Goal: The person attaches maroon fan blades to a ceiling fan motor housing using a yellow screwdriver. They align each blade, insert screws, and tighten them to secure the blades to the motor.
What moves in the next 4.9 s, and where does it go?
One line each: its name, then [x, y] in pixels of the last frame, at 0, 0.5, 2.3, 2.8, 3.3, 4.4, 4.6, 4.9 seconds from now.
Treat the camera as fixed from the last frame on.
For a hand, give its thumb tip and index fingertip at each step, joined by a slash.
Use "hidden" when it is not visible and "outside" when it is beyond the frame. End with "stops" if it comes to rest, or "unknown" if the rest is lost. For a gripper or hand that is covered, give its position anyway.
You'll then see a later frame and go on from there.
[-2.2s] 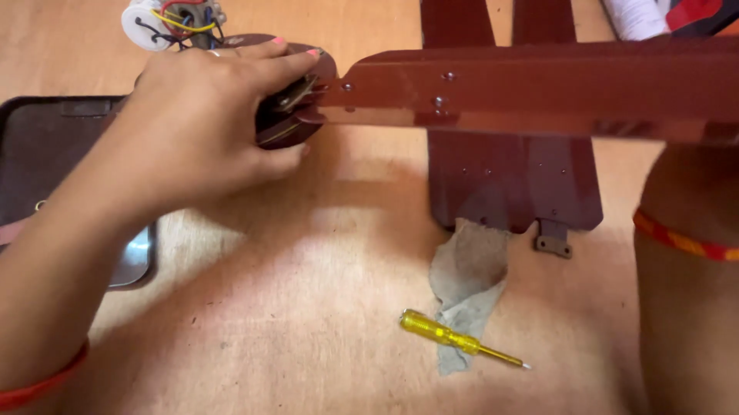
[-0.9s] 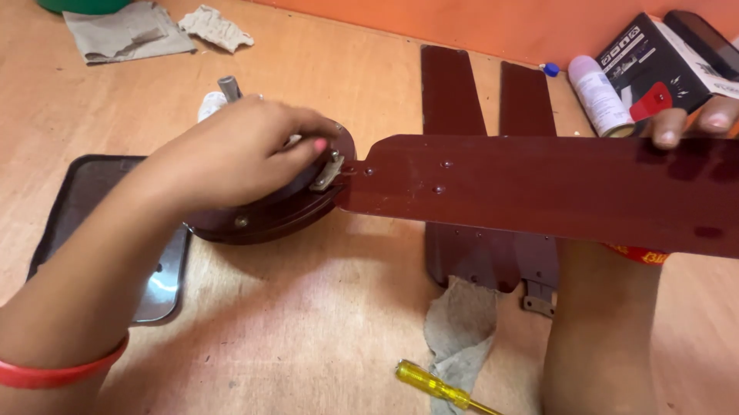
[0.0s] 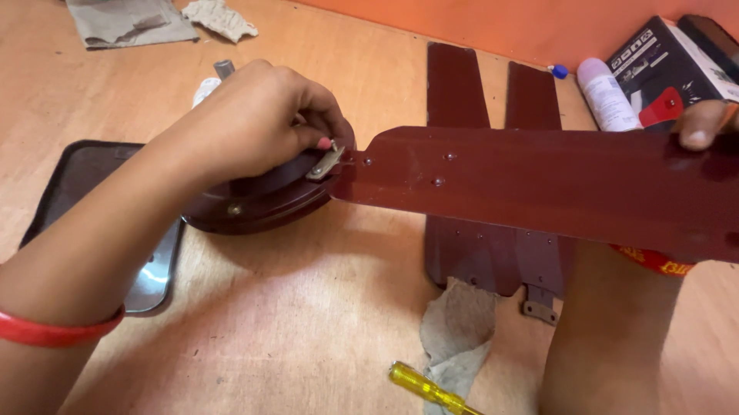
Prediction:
maroon fan blade: [554, 184] [553, 174] [538, 183] [537, 183] [536, 187] [558, 204] [563, 247] [555, 287]
left hand: [321, 142]/[343, 135] [332, 140]/[338, 133] [321, 140]/[342, 134] [318, 147]/[346, 139] [326, 149]/[338, 142] [341, 156]/[334, 153] [358, 168]/[340, 161] [352, 176]/[338, 174]
right hand: outside outside outside/[722, 103] outside/[712, 102] outside/[710, 98] outside/[717, 94] outside/[723, 89] outside/[693, 209]

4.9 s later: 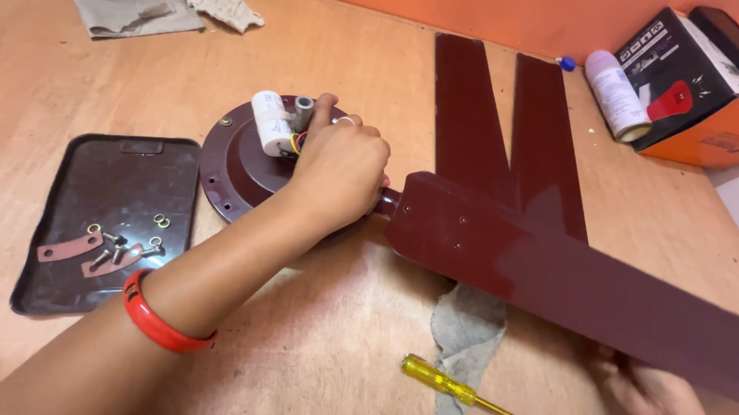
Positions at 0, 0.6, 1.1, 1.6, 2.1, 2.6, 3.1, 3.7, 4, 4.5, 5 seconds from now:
round maroon fan motor housing: [291, 168] [289, 169] [297, 168] [302, 163] [314, 183] [315, 186] stops
maroon fan blade: [566, 280] [552, 297] [541, 284] stops
yellow screwdriver: [460, 391] [460, 391] [443, 364] [534, 149] [409, 105] [405, 108] [392, 112] [398, 116] [388, 118] [384, 122] [395, 118]
left hand: [379, 177]/[366, 175] [365, 174]/[373, 187] [375, 160]/[406, 150] [254, 106]/[255, 106] [267, 141]/[270, 125] stops
right hand: outside/[695, 208] [614, 359]/[554, 381] [476, 395]/[461, 356] [541, 206]/[551, 143] [419, 133]/[432, 106] [428, 140]/[442, 116] [412, 151]/[430, 122] [423, 151]/[442, 124] [411, 156]/[427, 127] [425, 157]/[424, 98] [436, 146]/[446, 86]

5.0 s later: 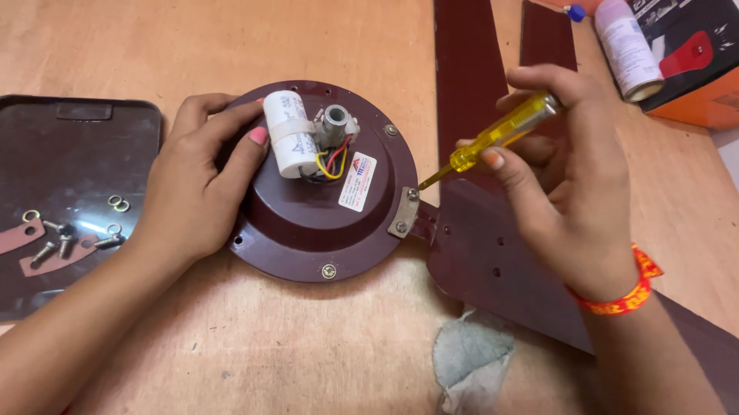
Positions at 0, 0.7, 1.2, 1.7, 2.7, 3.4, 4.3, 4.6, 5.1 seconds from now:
round maroon fan motor housing: [322, 182] [323, 202] [322, 216] [327, 233] [326, 236] [326, 236] [322, 234] [320, 233] [318, 227]
maroon fan blade: [572, 309] [635, 241] [593, 221] [585, 213] [618, 195] stops
yellow screwdriver: [487, 141] [478, 118] [484, 119] [498, 139] [495, 144] [480, 150] [488, 146] [477, 154] [496, 156]
small metal screw: [401, 227] [420, 216] [422, 222] [424, 230] [431, 236] stops
left hand: [259, 137]/[257, 106] [252, 154]/[247, 134] [254, 148]/[278, 129] [252, 158]/[277, 138] [253, 167]/[295, 134] [255, 164]/[294, 133] [255, 166]/[297, 135] [254, 165]/[294, 134] [231, 141]/[245, 70]
right hand: [490, 146]/[519, 67] [504, 96]/[530, 13] [493, 87]/[523, 40] [517, 115]/[555, 83] [515, 134]/[563, 93] [479, 173]/[515, 103] [504, 136]/[524, 84] [498, 164]/[498, 115] [512, 144]/[557, 112]

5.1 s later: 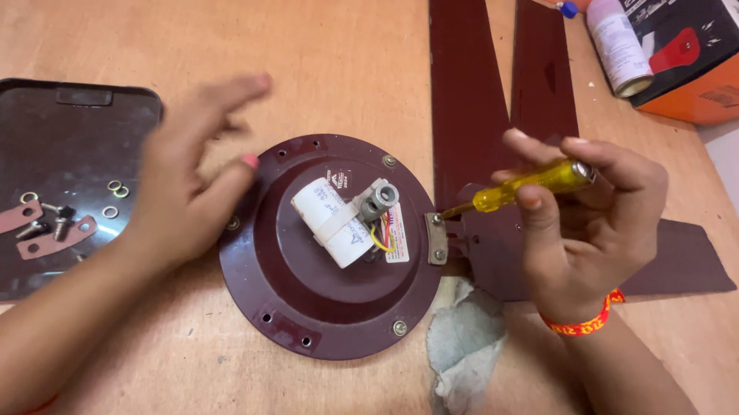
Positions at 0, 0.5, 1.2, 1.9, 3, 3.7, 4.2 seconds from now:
yellow screwdriver: [514, 191] [505, 178] [497, 184] [521, 174] [519, 194] [526, 188] [507, 209]
left hand: [246, 158]/[263, 86] [372, 344]/[416, 283] [372, 339]/[408, 280] stops
right hand: [531, 182]/[577, 155] [538, 173]/[561, 114] [505, 187]/[551, 115] [515, 178]/[599, 135] [506, 196]/[564, 141] [508, 188]/[568, 126] [486, 227]/[532, 157]

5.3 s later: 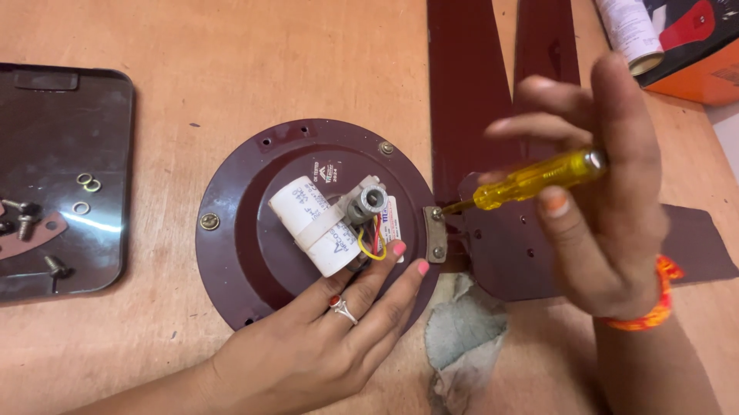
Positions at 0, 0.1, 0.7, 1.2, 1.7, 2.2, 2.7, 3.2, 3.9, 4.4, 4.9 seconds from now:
yellow screwdriver: [520, 184] [520, 186] [514, 196] [520, 184] [522, 186] [521, 191] [522, 180] [517, 184] [527, 168] [517, 178] [512, 173]
right hand: [555, 198]/[611, 90] [539, 194]/[586, 97] [548, 207]/[577, 130] [512, 197]/[582, 103] [506, 192]/[572, 120] [517, 192]/[566, 134] [524, 183]/[577, 101] [536, 183]/[557, 120] [532, 139]/[573, 119] [544, 166]/[557, 118] [529, 158]/[564, 120]

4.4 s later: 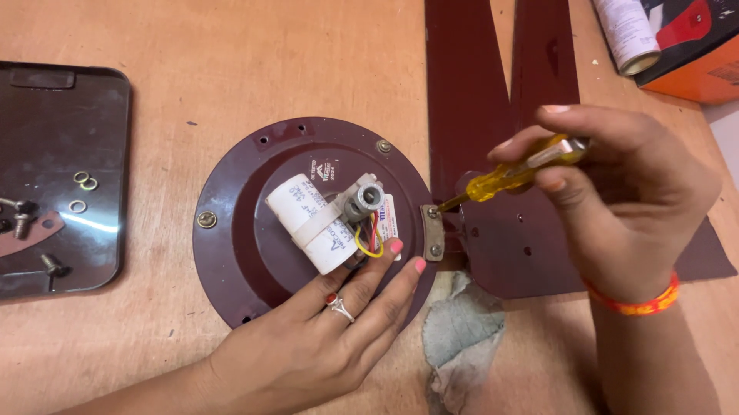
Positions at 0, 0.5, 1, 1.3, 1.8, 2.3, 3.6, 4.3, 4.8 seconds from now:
yellow screwdriver: [513, 175] [508, 171] [528, 157] [521, 158] [510, 169] [517, 171] [513, 194] [529, 244] [517, 214]
right hand: [539, 163]/[552, 115] [525, 155]/[559, 117] [551, 109]/[588, 95] [534, 153]/[569, 71] [500, 171]/[550, 117] [496, 167]/[569, 129] [524, 206]/[562, 117] [504, 181]/[547, 191] [504, 228]/[551, 163]

